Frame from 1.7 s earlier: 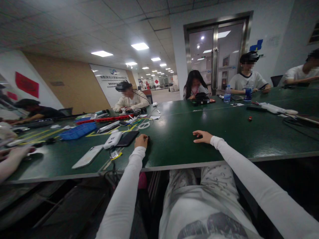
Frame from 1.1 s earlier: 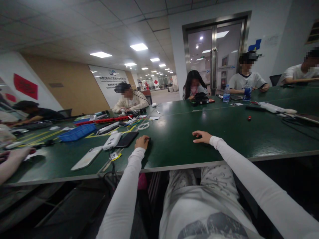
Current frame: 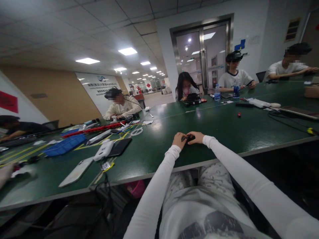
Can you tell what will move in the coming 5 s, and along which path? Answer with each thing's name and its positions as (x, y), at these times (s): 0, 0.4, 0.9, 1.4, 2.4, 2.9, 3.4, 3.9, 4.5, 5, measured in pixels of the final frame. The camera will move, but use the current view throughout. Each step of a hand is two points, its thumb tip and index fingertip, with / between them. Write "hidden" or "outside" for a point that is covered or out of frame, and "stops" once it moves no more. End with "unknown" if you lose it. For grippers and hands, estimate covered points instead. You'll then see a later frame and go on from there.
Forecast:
small black battery holder: (188, 138) (189, 139) (187, 140) (175, 139) (133, 153) (133, 152) (137, 152) (188, 139) stops
small battery: hidden (185, 137) (161, 131) hidden hidden hidden hidden hidden (163, 130) (184, 136)
left hand: (185, 139)/(186, 137) (185, 138)/(184, 137) (164, 131)/(161, 129) (173, 139)/(174, 136) (129, 151)/(128, 150) (131, 151)/(129, 150) (137, 151)/(136, 150) (185, 140)/(184, 138) (165, 131)/(163, 130) (184, 137)/(184, 133)

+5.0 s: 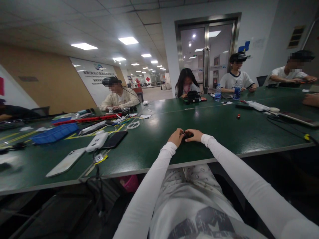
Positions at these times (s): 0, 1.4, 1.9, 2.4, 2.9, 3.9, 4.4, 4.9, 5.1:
small black battery holder: (187, 135) (131, 144) (132, 144) (174, 138) (186, 137) (169, 135) (129, 142) stops
left hand: (182, 134)/(182, 130) (129, 142)/(126, 142) (131, 143)/(129, 142) (174, 138)/(174, 136) (180, 132)/(179, 130) (170, 135)/(169, 132) (129, 140)/(126, 139) (131, 141)/(129, 141) (130, 141)/(128, 141)

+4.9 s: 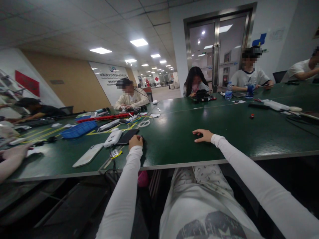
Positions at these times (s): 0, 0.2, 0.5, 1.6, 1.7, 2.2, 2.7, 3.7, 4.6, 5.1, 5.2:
small black battery holder: (143, 139) (142, 140) (142, 140) (153, 139) (161, 137) (196, 136) (196, 136) (142, 141) (139, 142) stops
left hand: (142, 138)/(140, 137) (141, 138)/(140, 137) (141, 138)/(138, 138) (153, 138)/(152, 137) (161, 138)/(161, 136) (194, 137)/(194, 135) (166, 127)/(164, 126) (140, 139)/(139, 136) (137, 140)/(136, 140) (138, 143)/(137, 142) (138, 143)/(137, 142)

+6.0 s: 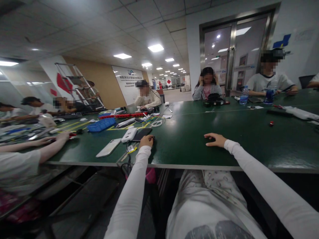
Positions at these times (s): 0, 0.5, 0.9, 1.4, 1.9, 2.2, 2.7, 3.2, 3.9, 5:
small black battery holder: (154, 139) (154, 139) (154, 140) (159, 138) (209, 136) (209, 136) (209, 136) (174, 134) (159, 137) (159, 137)
left hand: (152, 139)/(152, 137) (152, 139)/(153, 137) (153, 139)/(154, 137) (159, 138)/(159, 136) (205, 138)/(206, 135) (203, 133)/(202, 131) (204, 135)/(204, 131) (172, 135)/(173, 131) (156, 135)/(155, 132) (158, 136)/(157, 136)

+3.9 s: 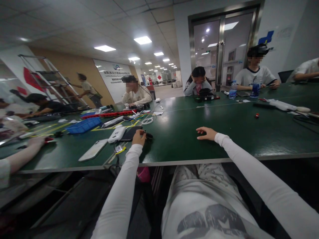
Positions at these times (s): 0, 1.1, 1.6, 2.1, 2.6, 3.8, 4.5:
small black battery holder: (149, 136) (149, 136) (150, 136) (150, 137) (152, 135) (168, 133) hidden
left hand: (145, 134)/(144, 131) (148, 135)/(146, 135) (149, 136)/(147, 135) (150, 136)/(149, 135) (150, 133)/(149, 133) (167, 134)/(168, 132) (150, 133)/(148, 133)

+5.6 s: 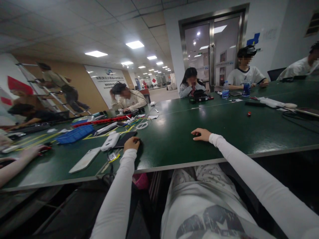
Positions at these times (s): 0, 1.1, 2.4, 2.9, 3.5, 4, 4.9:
small black battery holder: (140, 141) (141, 142) (177, 136) (194, 135) (194, 136) (194, 135) (144, 141)
left hand: (139, 142)/(138, 139) (139, 140)/(137, 139) (177, 137)/(176, 133) (192, 136)/(192, 131) (178, 127)/(175, 123) (188, 136)/(191, 130) (140, 139)/(139, 135)

